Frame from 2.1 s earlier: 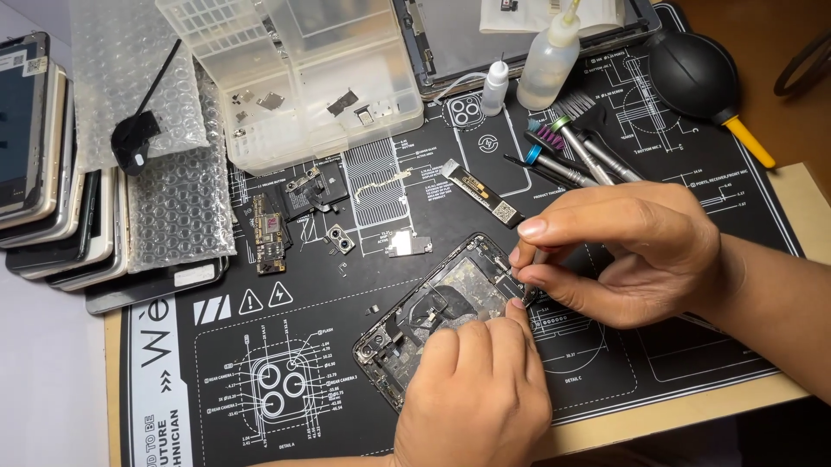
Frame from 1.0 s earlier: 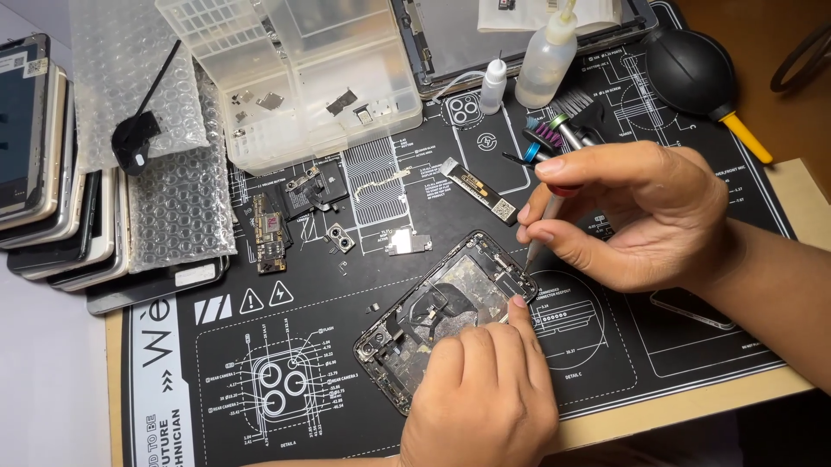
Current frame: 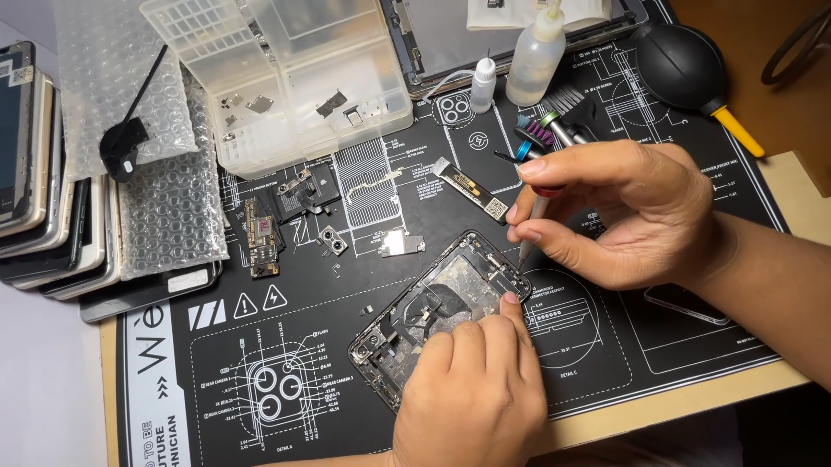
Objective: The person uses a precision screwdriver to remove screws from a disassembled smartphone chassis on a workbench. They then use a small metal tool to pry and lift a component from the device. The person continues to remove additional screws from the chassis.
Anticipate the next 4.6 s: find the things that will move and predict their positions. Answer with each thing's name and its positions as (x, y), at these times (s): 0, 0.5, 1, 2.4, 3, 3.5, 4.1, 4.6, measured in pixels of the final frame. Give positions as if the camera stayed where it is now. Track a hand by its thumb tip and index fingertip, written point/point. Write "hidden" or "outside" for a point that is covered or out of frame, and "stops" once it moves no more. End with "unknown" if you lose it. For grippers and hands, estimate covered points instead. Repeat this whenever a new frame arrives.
red-capped precision screwdriver: (536, 215) (527, 187) (525, 189) (532, 266) (528, 269) hidden hidden hidden
left hand: (511, 298)/(505, 322) (512, 297)/(503, 339) (509, 300)/(504, 327) (513, 303)/(503, 326) (511, 301)/(501, 328) (506, 314)/(503, 339) (509, 321)/(509, 328) (499, 324)/(505, 327)
right hand: (522, 233)/(531, 168) (515, 191)/(525, 133) (514, 195)/(524, 136) (515, 280)/(525, 243) (510, 284)/(521, 247) (513, 307)/(515, 272) (527, 293)/(514, 279) (532, 303)/(516, 298)

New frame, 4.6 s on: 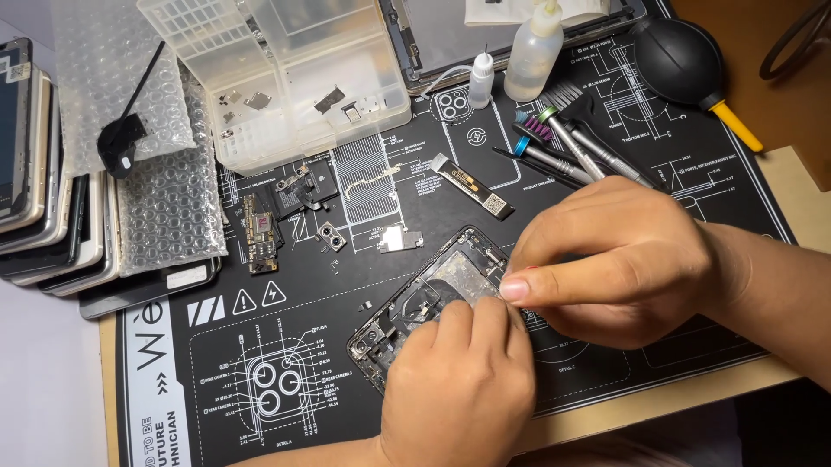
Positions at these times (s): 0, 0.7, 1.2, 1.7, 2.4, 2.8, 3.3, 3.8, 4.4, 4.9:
red-capped precision screwdriver: hidden hidden hidden hidden hidden hidden hidden (539, 256) (548, 222) (562, 199)
left hand: (498, 317)/(504, 321) (504, 328)/(508, 339) (513, 342)/(515, 326) (512, 347)/(511, 341) (512, 339)/(513, 334) (513, 344)/(515, 339) (516, 343)/(512, 341) (500, 299)/(497, 357) (517, 314)/(511, 322) (451, 282)/(456, 279)
right hand: (530, 296)/(514, 290) (530, 281)/(514, 273) (528, 298)/(518, 279) (535, 289)/(522, 278) (521, 297)/(513, 270) (514, 301)/(516, 277) (524, 300)/(511, 274) (534, 261)/(551, 230) (548, 223)/(590, 179) (563, 197)/(620, 153)

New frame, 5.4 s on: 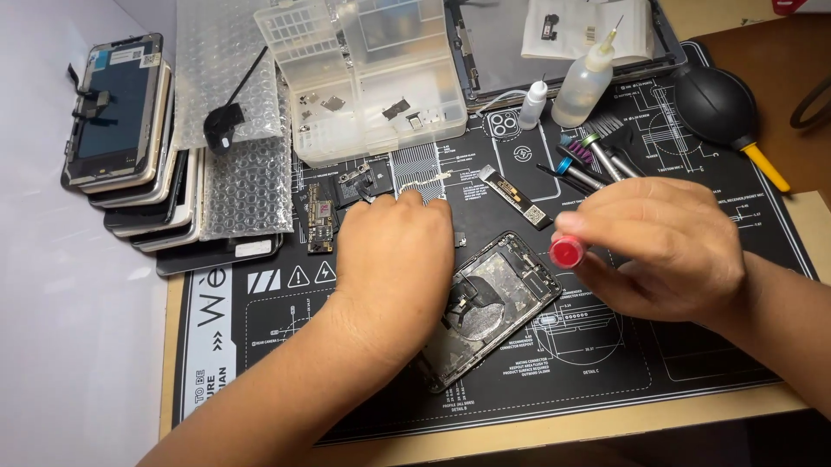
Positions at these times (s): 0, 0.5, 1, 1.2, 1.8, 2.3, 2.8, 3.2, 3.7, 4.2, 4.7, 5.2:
red-capped precision screwdriver: (567, 248) (559, 374) (555, 346) (564, 333) (587, 234) (576, 224) (573, 224) (564, 234) (557, 233) stops
small black and silver phone module: (456, 237) (476, 225) (480, 223) (483, 226) (527, 221) (516, 212) (517, 225) (519, 237) stops
left hand: (419, 244)/(428, 239) (465, 231)/(460, 221) (467, 226)/(460, 224) (471, 230)/(466, 224) (508, 219)/(516, 213) (495, 213)/(479, 204) (479, 259)/(483, 262) (481, 254)/(484, 253) (482, 251)/(486, 250) (483, 244)/(488, 243) (485, 250)/(488, 247) (484, 237)/(488, 236)
right hand: (559, 249)/(567, 219) (530, 337)/(511, 327) (551, 310)/(542, 308) (579, 291)/(558, 299) (567, 233)/(546, 205) (549, 226)/(546, 232) (550, 229)/(537, 239) (537, 245)/(533, 251) (540, 243)/(530, 240) (541, 244)/(528, 236) (541, 245)/(528, 237) (549, 244)/(532, 234)

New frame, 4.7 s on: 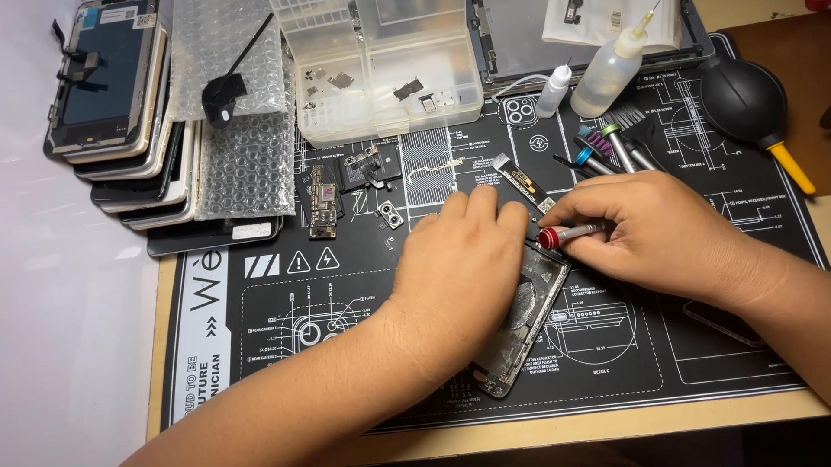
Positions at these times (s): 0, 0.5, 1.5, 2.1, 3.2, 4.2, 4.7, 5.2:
red-capped precision screwdriver: (573, 232) (576, 234) (580, 244) (580, 244) (594, 219) (589, 244) (584, 263) (584, 269)
left hand: (498, 243)/(501, 239) (498, 229)/(502, 228) (511, 209)/(506, 209) (510, 221)/(508, 219) (507, 238)/(505, 243) (505, 239)/(497, 246) (497, 238)/(497, 245) (497, 237)/(497, 248)
right hand: (557, 240)/(543, 231) (566, 239)/(548, 228) (564, 244)/(547, 228) (564, 242)/(549, 229) (569, 214)/(560, 204) (582, 241)/(556, 236) (576, 262)/(539, 245) (570, 268)/(542, 248)

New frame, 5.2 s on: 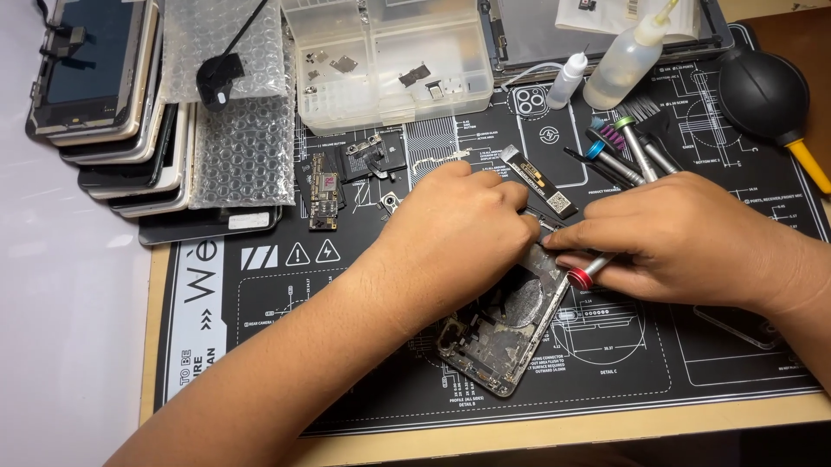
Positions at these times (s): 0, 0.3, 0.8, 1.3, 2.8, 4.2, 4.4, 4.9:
red-capped precision screwdriver: (595, 267) (597, 270) (598, 263) (598, 267) (585, 250) (596, 269) stops
left hand: (505, 232)/(505, 243) (518, 217)/(512, 228) (510, 225)/(504, 236) (521, 215)/(506, 228) (550, 255)/(541, 229) (538, 255)/(528, 243) (531, 249)/(525, 242) (540, 237)/(530, 233)
right hand: (580, 266)/(552, 244) (572, 268)/(576, 258) (580, 267)/(563, 253) (585, 268)/(554, 249) (574, 249)/(618, 251) (597, 272)/(604, 258) stops

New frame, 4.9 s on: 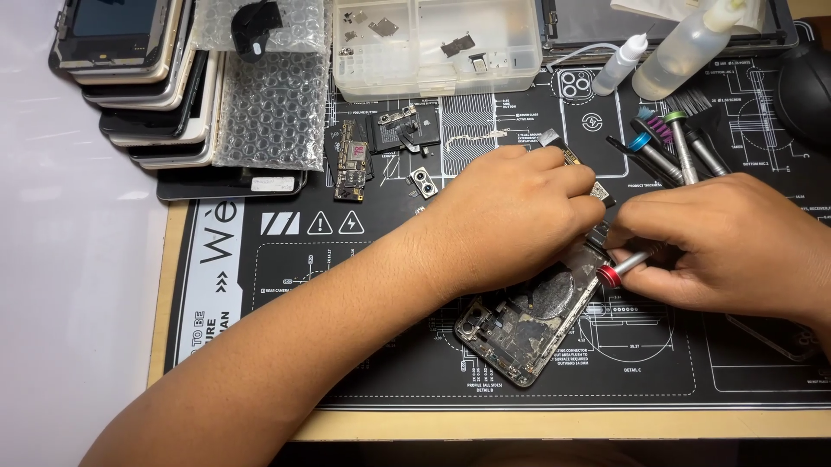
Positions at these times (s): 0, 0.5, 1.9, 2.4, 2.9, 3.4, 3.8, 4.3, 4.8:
red-capped precision screwdriver: (628, 265) (627, 266) (628, 262) (629, 262) (628, 264) (626, 267) (626, 271) (625, 265) (637, 241)
left hand: (578, 227)/(568, 222) (562, 235)/(563, 212) (562, 232)/(553, 232) (569, 234)/(552, 232) (567, 239)/(552, 240) (570, 242)/(555, 231) (574, 224)/(560, 221) (577, 222)/(567, 216) (565, 233)/(581, 221)
right hand: (629, 267)/(636, 256) (622, 270)/(633, 255) (628, 263)/(635, 253) (630, 263)/(637, 253) (626, 265)/(632, 252) (615, 271)/(617, 254) (626, 270)/(622, 258) (610, 269)/(616, 252) (603, 242)/(609, 208)

